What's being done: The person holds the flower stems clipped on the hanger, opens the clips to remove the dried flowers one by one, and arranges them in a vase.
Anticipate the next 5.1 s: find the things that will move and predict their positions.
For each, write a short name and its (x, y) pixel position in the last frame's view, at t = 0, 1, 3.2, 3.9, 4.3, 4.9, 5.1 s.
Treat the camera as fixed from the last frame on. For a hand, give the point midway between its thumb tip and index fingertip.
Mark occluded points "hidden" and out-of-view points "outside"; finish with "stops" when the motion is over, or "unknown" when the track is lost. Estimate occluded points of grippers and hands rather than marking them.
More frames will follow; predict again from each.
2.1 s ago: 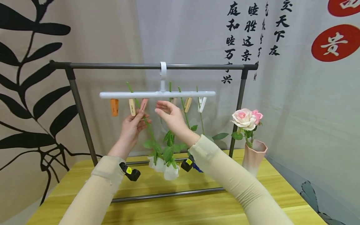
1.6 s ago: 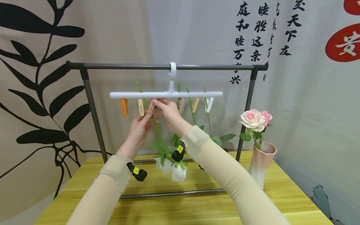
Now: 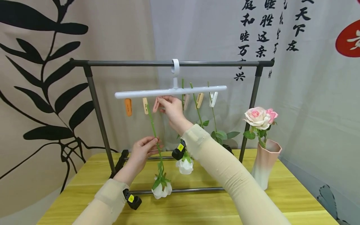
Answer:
white rose: (160, 166) (161, 166) (194, 91) (278, 49) (293, 63) (291, 85) (288, 88)
white rose: (184, 156) (184, 156) (184, 156) (173, 144) (173, 144) (174, 146) (174, 147)
left hand: (156, 138) (158, 131) unknown
right hand: (154, 98) (163, 111) (247, 80) (276, 100) (278, 116) (275, 133) (273, 135)

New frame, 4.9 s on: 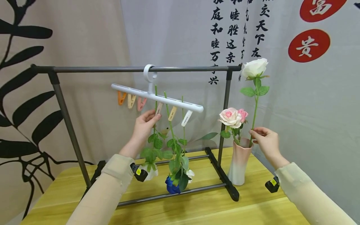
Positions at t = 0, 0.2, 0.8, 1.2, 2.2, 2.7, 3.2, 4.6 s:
white rose: (256, 86) (254, 89) (255, 99) (258, 109) (261, 118) stops
white rose: (152, 148) (152, 149) (153, 149) (152, 150) (155, 150) (160, 150) (163, 153) (167, 155)
left hand: (155, 112) (156, 112) (155, 112) (155, 113) (155, 116) (159, 120) (160, 120) (161, 122)
right hand: (247, 130) (246, 133) (246, 139) (245, 141) (232, 123) (174, 122) (164, 113) (157, 103)

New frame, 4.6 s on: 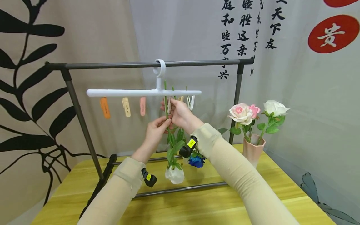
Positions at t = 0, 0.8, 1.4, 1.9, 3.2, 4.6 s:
white rose: (173, 152) (170, 170) (167, 169) (168, 175) (207, 105) (263, 97)
white rose: (181, 136) (181, 136) (181, 136) (181, 136) (181, 136) (182, 144)
left hand: (168, 118) (167, 136) (168, 137) (177, 143) unknown
right hand: (164, 99) (166, 99) (173, 123) (171, 131) (241, 115) (258, 132)

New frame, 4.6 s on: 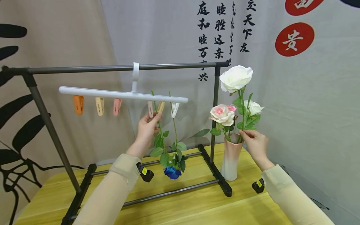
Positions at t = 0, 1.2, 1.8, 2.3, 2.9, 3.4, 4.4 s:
white rose: (240, 97) (254, 100) (243, 101) (240, 110) (240, 106) stops
white rose: (163, 147) (165, 146) (166, 146) (166, 147) (165, 148) (171, 147) (168, 149)
left hand: (156, 113) (156, 115) (156, 115) (156, 116) (155, 116) (158, 119) (159, 123)
right hand: (237, 131) (235, 138) (232, 138) (236, 138) (220, 140) (179, 124) (158, 106)

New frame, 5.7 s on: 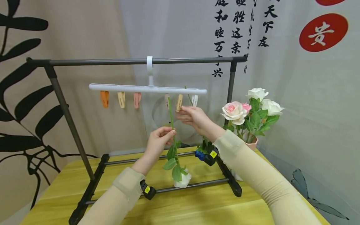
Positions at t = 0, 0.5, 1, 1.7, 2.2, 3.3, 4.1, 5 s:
white rose: (177, 159) (173, 163) (170, 175) (172, 173) (196, 155) (270, 87) (264, 106) (262, 126)
blue rose: (202, 150) (202, 150) (202, 150) (202, 150) (201, 166) (202, 164) (213, 163) (211, 166)
left hand: (172, 130) (175, 130) (176, 136) (178, 123) (187, 119) (186, 117) (188, 119) (188, 120)
right hand: (177, 107) (178, 122) (175, 131) (196, 128) (232, 121) (254, 127) (251, 139) (253, 137)

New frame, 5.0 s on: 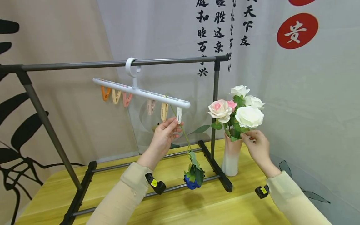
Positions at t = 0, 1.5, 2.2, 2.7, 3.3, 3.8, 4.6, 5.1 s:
white rose: (246, 122) (239, 124) stops
blue rose: (193, 164) (197, 164) (196, 166) (194, 163) (195, 166) (187, 178) (168, 201) (172, 194)
left hand: (175, 120) (175, 121) (182, 129) (185, 131) (186, 135) (183, 146) (178, 167) (154, 160)
right hand: (239, 133) (244, 131) (188, 114) (176, 109) (175, 108) (180, 111) (177, 155) (212, 142)

